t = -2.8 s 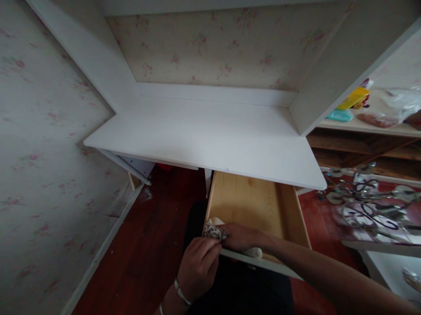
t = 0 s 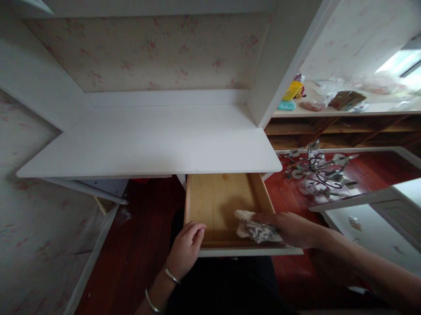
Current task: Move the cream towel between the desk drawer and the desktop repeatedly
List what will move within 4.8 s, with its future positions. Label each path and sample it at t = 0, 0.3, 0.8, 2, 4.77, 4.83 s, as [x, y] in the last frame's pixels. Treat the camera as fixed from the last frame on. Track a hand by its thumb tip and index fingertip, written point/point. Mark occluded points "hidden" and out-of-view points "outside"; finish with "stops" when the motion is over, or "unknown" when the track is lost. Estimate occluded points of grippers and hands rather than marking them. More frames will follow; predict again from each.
cream towel with dark patterned corner: hidden [278, 195] [265, 206] [270, 226] [196, 184] [198, 185]
wooden drawer with white front: [229, 212] [230, 212] [229, 212] [229, 212] [221, 177] [221, 177]
left hand: [202, 230]/[207, 229] [208, 237]/[214, 238] [208, 239]/[211, 243] [219, 260]/[217, 244] [166, 159]/[165, 154] [166, 159]/[165, 153]

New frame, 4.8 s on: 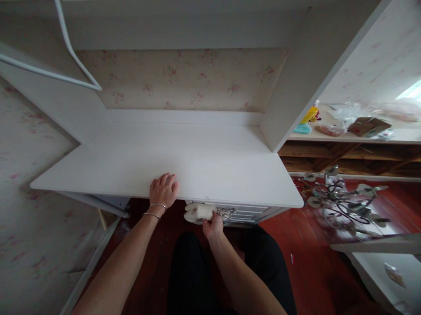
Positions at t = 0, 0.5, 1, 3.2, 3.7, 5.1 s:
cream towel with dark patterned corner: [207, 213] [248, 217] [254, 209] hidden [272, 216] [222, 165]
right hand: [211, 210]/[211, 203] [254, 215]/[255, 208] [262, 209]/[261, 199] unknown

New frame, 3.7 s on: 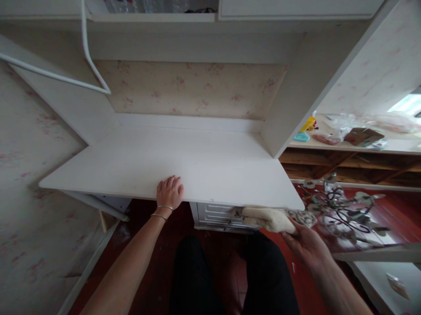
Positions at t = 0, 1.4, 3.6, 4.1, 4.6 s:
cream towel with dark patterned corner: [275, 219] [227, 169] [216, 170] stops
right hand: [286, 222]/[280, 210] [235, 168]/[232, 162] unknown

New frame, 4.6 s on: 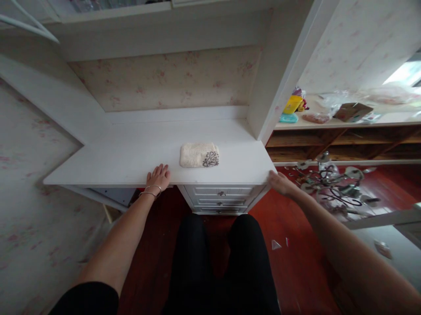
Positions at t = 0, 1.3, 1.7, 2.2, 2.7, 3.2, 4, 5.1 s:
wooden drawer with white front: [222, 192] [222, 192] [222, 192] [222, 192] [222, 192] [222, 194] [227, 206] [227, 227]
left hand: [168, 171]/[167, 165] [168, 171]/[167, 165] [168, 172]/[167, 165] [168, 172]/[167, 165] [168, 172]/[167, 165] [168, 172]/[167, 165] [167, 172]/[167, 166] [193, 164]/[202, 157]

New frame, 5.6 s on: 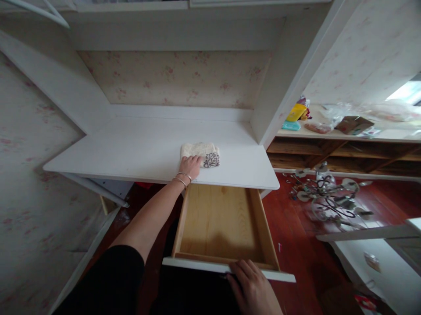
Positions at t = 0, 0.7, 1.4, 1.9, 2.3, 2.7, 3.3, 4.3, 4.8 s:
cream towel with dark patterned corner: [200, 155] [201, 155] [212, 206] [208, 197] [227, 198] [237, 201] [234, 235] [210, 195] [233, 197]
left hand: [197, 164]/[202, 159] [199, 163]/[207, 155] [209, 212]/[221, 210] [204, 207]/[217, 196] [228, 209]/[238, 198] [239, 214]/[248, 204] [229, 254]/[239, 252] [208, 203]/[217, 197] [234, 206]/[244, 200]
right hand: [232, 273]/[228, 270] [276, 258]/[272, 253] [275, 256]/[271, 255] stops

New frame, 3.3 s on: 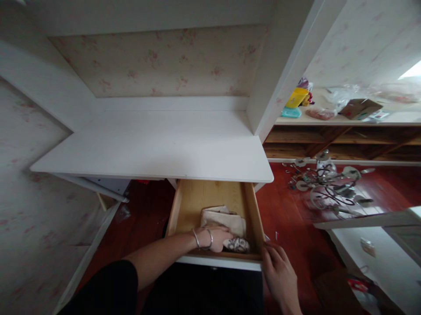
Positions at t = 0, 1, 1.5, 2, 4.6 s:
cream towel with dark patterned corner: [225, 229] [202, 190] [226, 191] [230, 197] hidden
left hand: [219, 249]/[229, 247] [199, 198]/[209, 191] [227, 200]/[237, 194] [232, 213]/[241, 208] unknown

